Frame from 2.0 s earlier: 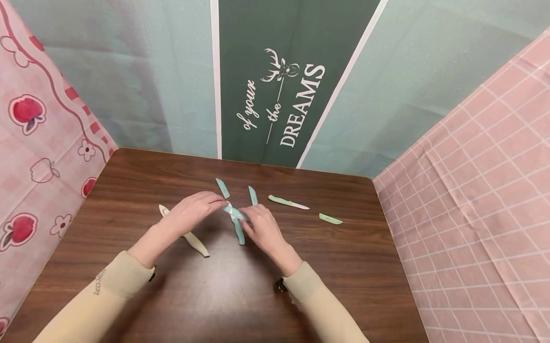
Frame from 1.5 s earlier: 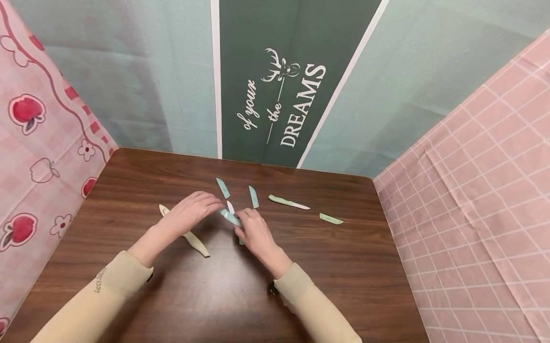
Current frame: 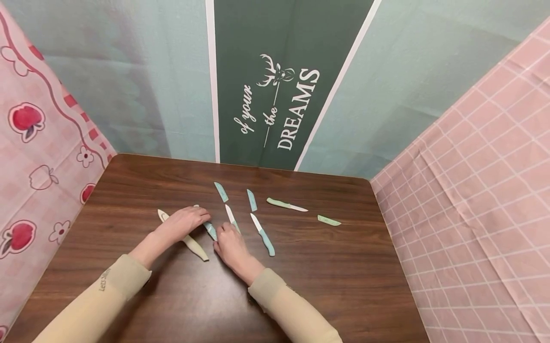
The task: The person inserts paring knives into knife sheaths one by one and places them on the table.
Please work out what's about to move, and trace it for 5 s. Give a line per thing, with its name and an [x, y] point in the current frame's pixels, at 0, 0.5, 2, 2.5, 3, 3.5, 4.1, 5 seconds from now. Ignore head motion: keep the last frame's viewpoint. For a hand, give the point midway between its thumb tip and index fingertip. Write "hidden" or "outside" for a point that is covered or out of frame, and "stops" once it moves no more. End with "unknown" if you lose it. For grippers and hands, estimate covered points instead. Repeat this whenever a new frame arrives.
left hand: [207, 221] [205, 221] [201, 220] [201, 220] [206, 217] [212, 208] [222, 199] [228, 194]
right hand: [220, 239] [219, 241] [219, 242] [221, 242] [224, 234] [236, 229] stops

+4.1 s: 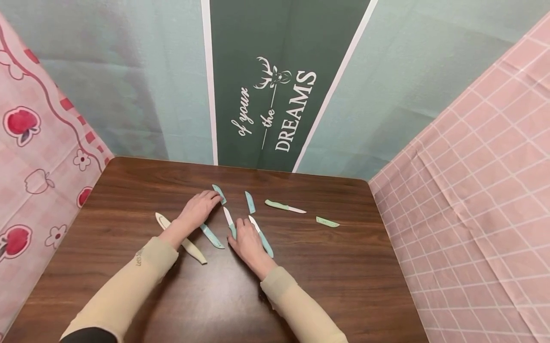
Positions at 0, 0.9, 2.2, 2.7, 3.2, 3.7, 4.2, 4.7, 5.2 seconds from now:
paring knife with light blue handle: [232, 227] [231, 227] [233, 227] [241, 222] [256, 207] stops
light blue knife sheath: [219, 194] [221, 197] [212, 198] [216, 190] [223, 191] [227, 193] [229, 192] [231, 194] [231, 196]
left hand: [220, 202] [226, 196] [212, 195] [217, 190] [226, 192] [228, 193] stops
right hand: [236, 234] [238, 233] [240, 232] [247, 227] [265, 211] [268, 206] stops

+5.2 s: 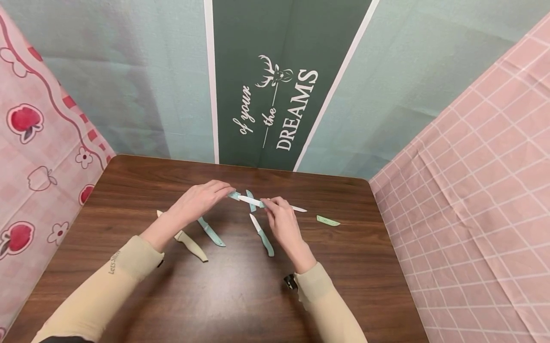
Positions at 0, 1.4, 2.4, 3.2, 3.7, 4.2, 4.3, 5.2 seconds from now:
paring knife with light blue handle: [260, 204] [255, 209] [251, 213] [249, 212] stops
light blue knife sheath: [232, 194] [231, 203] [229, 208] [231, 209] stops
left hand: [230, 193] [232, 206] [230, 210] [231, 211] stops
right hand: [268, 205] [265, 211] [259, 215] [258, 214] stops

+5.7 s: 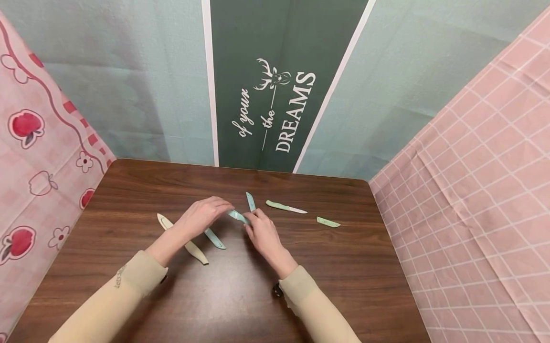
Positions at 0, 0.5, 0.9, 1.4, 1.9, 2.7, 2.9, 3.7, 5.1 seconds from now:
paring knife with light blue handle: [242, 218] [236, 221] [231, 224] [228, 225] stops
light blue knife sheath: [231, 212] [228, 213] [225, 216] [223, 217] [222, 217] [221, 218] [221, 218] [221, 218] hidden
right hand: [247, 222] [242, 227] [238, 233] [236, 235] [234, 237] [233, 238] [233, 237] [233, 238] [259, 232]

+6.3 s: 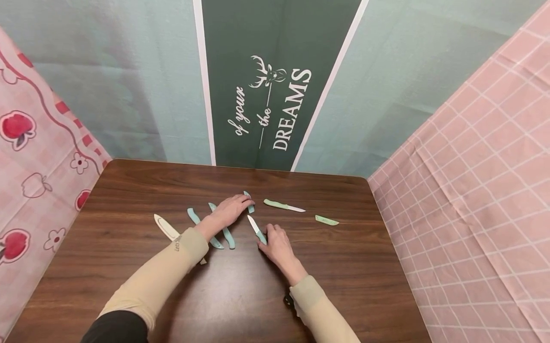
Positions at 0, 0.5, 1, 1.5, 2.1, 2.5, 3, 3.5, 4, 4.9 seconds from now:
paring knife with light blue handle: [260, 235] [260, 236] [263, 234] [265, 231] [274, 216] [274, 213] [273, 212] [271, 214] stops
light blue knife sheath: [249, 202] [243, 206] [239, 208] [240, 204] [241, 203] [243, 203] [243, 204] stops
left hand: [252, 206] [247, 205] [241, 205] [243, 204] [244, 205] [245, 204] [246, 205] [244, 207] stops
right hand: [266, 240] [267, 242] [269, 240] [271, 236] [280, 217] [281, 214] [280, 214] [278, 215] [277, 215] [274, 218]

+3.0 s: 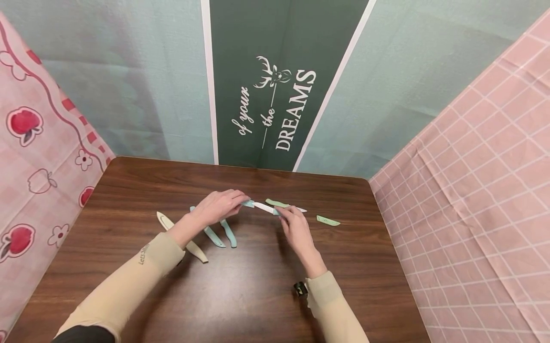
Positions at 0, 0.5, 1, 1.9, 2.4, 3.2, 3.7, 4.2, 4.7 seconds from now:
paring knife with light blue handle: [276, 212] [273, 214] [273, 214] [271, 216] [268, 217] [267, 215] stops

